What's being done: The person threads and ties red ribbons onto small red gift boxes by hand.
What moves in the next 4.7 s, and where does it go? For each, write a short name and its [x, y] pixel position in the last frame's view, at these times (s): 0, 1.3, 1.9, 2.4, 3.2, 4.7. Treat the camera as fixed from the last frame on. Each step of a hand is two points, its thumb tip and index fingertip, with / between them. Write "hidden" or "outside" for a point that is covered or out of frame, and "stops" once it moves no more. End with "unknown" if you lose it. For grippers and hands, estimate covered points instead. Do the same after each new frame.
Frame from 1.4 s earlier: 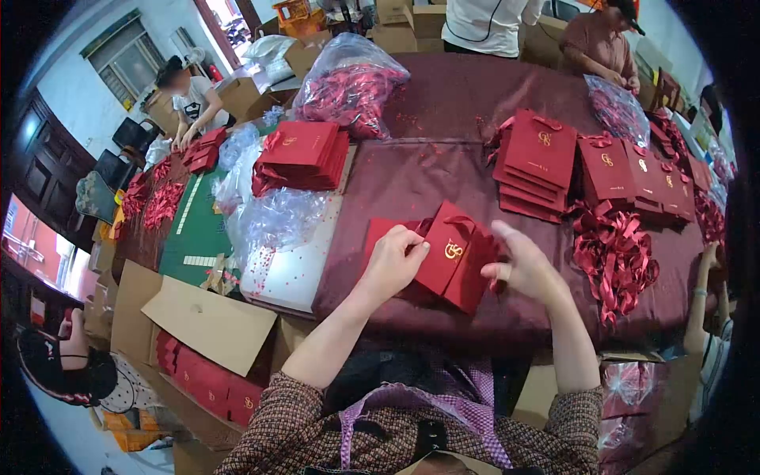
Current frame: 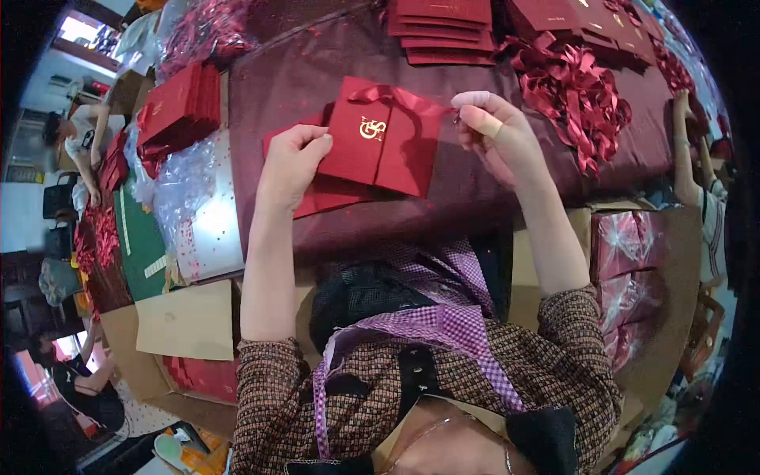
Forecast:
red paper gift bag with gold logo: [382, 137] [379, 138] [390, 123] [385, 120] [382, 111] [414, 276]
red satin ribbon: [404, 101] [409, 109] [376, 109] [378, 107] [382, 102] [367, 215]
left hand: [330, 138]/[333, 132] [325, 141]/[326, 138] [345, 146]/[350, 132] [353, 163]/[351, 143] [357, 164]/[357, 148] [303, 160]/[319, 175]
right hand: [467, 109]/[458, 102] [487, 131]/[465, 128] [390, 157]/[396, 149] [384, 161]/[385, 155] [379, 157]/[385, 152] [441, 264]/[446, 245]

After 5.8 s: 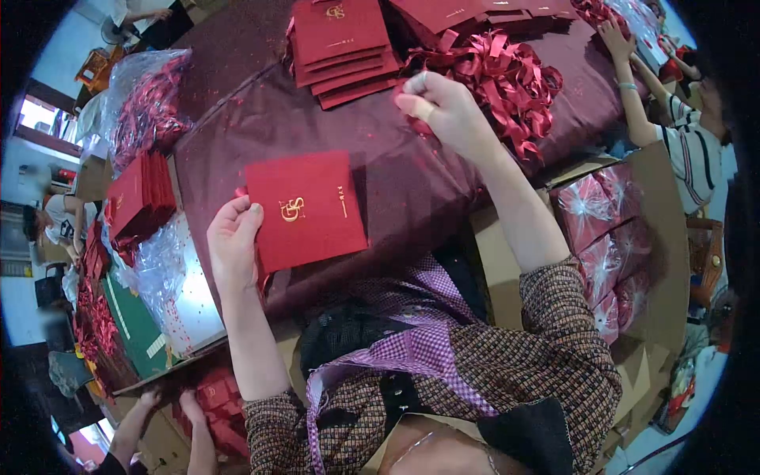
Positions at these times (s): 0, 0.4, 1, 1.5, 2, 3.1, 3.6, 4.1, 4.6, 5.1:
red paper gift bag with gold logo: [306, 208] [296, 212] [298, 207] [297, 217] [303, 227] [319, 216] [324, 226] [329, 237] [334, 209] [303, 192]
red satin ribbon: [241, 194] [233, 200] [235, 188] [237, 187] [241, 193] [254, 186] [261, 177] [281, 183] [274, 176] [244, 181]
red satin ribbon: [416, 119] [382, 144] [344, 160] [393, 160] [391, 161] [420, 149] [419, 158] [395, 208] [319, 182] [307, 187]
left hand: [254, 205]/[253, 194] [248, 208]/[247, 200] [253, 204]/[253, 191] [260, 206]/[256, 188] [270, 211]/[262, 190] [282, 209]/[272, 186] [278, 203]/[279, 189] [260, 201]/[266, 194] [286, 225]/[278, 216] [259, 207]/[253, 205]
right hand: [403, 98]/[407, 101] [401, 124]/[391, 111] [350, 159]/[345, 147] [290, 192]/[288, 180] [287, 196]/[291, 187] [302, 185]/[305, 167] [308, 197]/[308, 187] [313, 182]/[304, 182] [305, 150]/[298, 149] [372, 210]/[349, 212]

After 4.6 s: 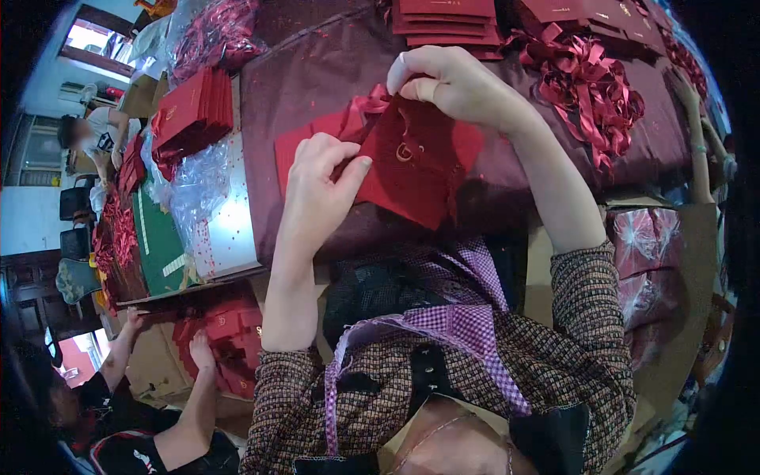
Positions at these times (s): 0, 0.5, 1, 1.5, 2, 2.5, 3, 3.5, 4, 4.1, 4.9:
red paper gift bag with gold logo: [418, 160] [381, 136] [390, 128] [394, 122] [399, 109] [401, 99] [404, 93] [415, 159] [424, 243] [425, 233] [402, 166]
red satin ribbon: [362, 109] [320, 111] [327, 102] [326, 107] [342, 100] [341, 101] [349, 98] [354, 119] [346, 120] [345, 121] [334, 124]
red satin ribbon: [410, 128] [390, 132] [395, 133] [388, 108] [385, 96] [383, 93] [387, 95] [394, 116] [375, 205] [362, 194] [374, 116]
left hand: [362, 163]/[355, 152] [330, 140]/[323, 137] [336, 133]/[337, 132] [353, 148]/[360, 129] [365, 152]/[367, 132] [367, 156]/[370, 136] [371, 150]/[376, 133] [373, 175]/[376, 170] [324, 170]/[333, 173] [300, 167]/[309, 167] [334, 140]/[344, 126]
right hand: [403, 92]/[395, 89] [451, 173]/[428, 169] [445, 165]/[437, 165] [415, 159]/[413, 152] [392, 147]/[393, 139] [394, 145]/[398, 138] [387, 145]/[387, 138] [414, 170]/[405, 154] [435, 222]/[436, 217] [443, 220]/[443, 213] [453, 236]/[408, 167]

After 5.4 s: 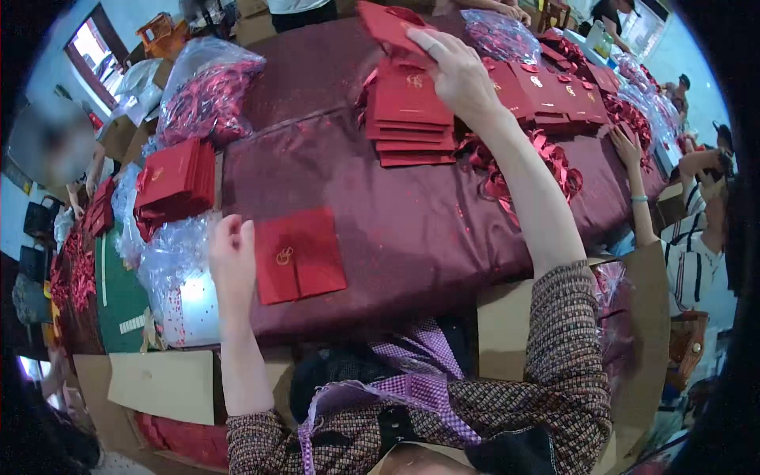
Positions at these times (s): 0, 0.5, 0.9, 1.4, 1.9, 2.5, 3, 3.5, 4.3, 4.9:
red paper gift bag with gold logo: [398, 30] [402, 101] stops
red paper gift bag with gold logo: [298, 255] [298, 255] [367, 247] [378, 255] [333, 267] [297, 231] [273, 194] [300, 192] [313, 198] [325, 207]
red satin ribbon: [401, 14] [405, 57] [405, 57] hidden hidden hidden hidden hidden hidden hidden
red satin ribbon: hidden hidden hidden hidden [464, 186] [439, 197] [409, 198] [412, 198] [421, 196] [399, 230]
left hand: [248, 224]/[237, 220] [283, 250]/[257, 239] [292, 235]/[279, 231] [311, 237]/[309, 226] [297, 239]/[297, 226] [292, 202]/[292, 189] [292, 203]/[293, 187] [305, 207]/[305, 194] [309, 213]/[314, 204] [309, 218]/[318, 213]
right hand: [428, 64]/[414, 33] [445, 89]/[445, 76] [469, 151]/[464, 139] [456, 169]/[452, 160] [388, 187]/[384, 175] [329, 187]/[332, 184] [316, 196]/[321, 194] [327, 202]/[333, 200] [326, 208]/[331, 201] [337, 199]/[330, 200]

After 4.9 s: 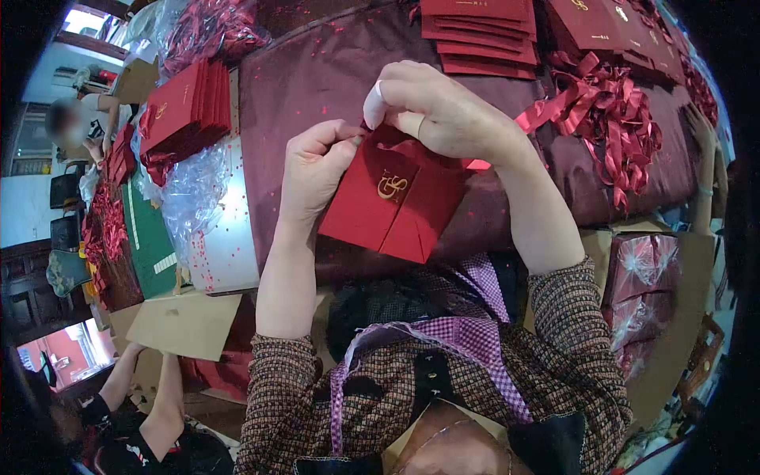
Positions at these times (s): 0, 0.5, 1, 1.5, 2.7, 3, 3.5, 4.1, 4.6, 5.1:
red paper gift bag with gold logo: [395, 196] [406, 180] [399, 156] [358, 123] [353, 105] [364, 108] [365, 102] [369, 97] [385, 89] [388, 83]
red satin ribbon: [475, 164] [339, 113] [403, 116] [370, 93] [346, 88] [347, 85] [349, 78] [356, 74] [375, 76] [380, 69]
left hand: [351, 141]/[363, 134] [273, 114]/[272, 104] [340, 142]/[339, 141] [302, 123]/[304, 117] [306, 124]/[307, 109] [324, 137]/[320, 106] [327, 134]/[322, 104] [339, 136]/[334, 105] [352, 138]/[348, 118] [347, 128]/[352, 108]
right hand: [390, 117]/[380, 118] [417, 100]/[408, 96] [402, 80]/[395, 61] [413, 114]/[432, 94] [411, 70]/[392, 61] [377, 112]/[368, 97] [366, 133]/[368, 123] [367, 125]/[370, 119] [369, 140]/[373, 131] [380, 121]/[384, 117]

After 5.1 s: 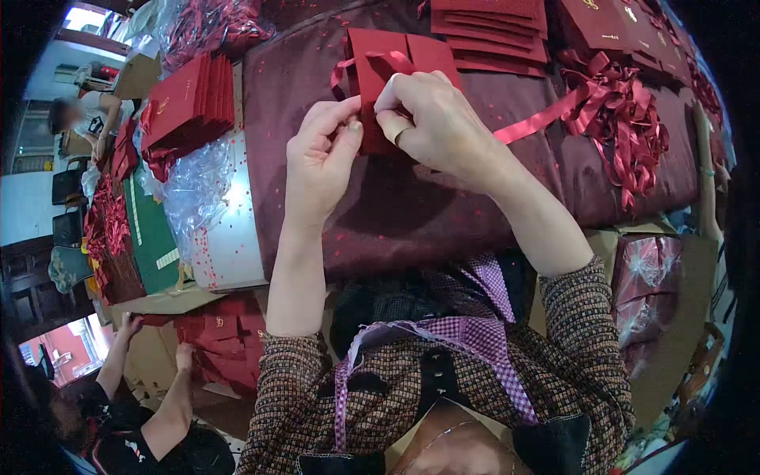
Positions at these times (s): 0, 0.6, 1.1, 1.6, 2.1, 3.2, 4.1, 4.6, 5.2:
red paper gift bag with gold logo: [398, 77] [416, 143] [417, 175] [432, 163] [471, 193] [397, 181] [400, 181] [398, 190] [402, 210]
red satin ribbon: [389, 63] [409, 143] [412, 162] [360, 105] [374, 123] hidden hidden hidden [380, 282]
red satin ribbon: [534, 122] [534, 122] [534, 122] [534, 122] [534, 122] [535, 158] [533, 158] [535, 162] [536, 166]
left hand: [355, 123]/[360, 103] [371, 147]/[376, 137] [361, 141]/[366, 143] [301, 108]/[323, 95] [407, 173]/[389, 126] [351, 149]/[352, 129] [359, 143]/[355, 125] [360, 154]/[355, 131] [362, 167]/[359, 141]
right hand: [389, 117]/[394, 112] [393, 118]/[378, 102] [387, 134]/[389, 134] [421, 112]/[419, 109] [439, 116]/[415, 108] [396, 147]/[394, 129] [392, 165]/[396, 152] [394, 143]/[402, 137] [388, 150]/[397, 148]

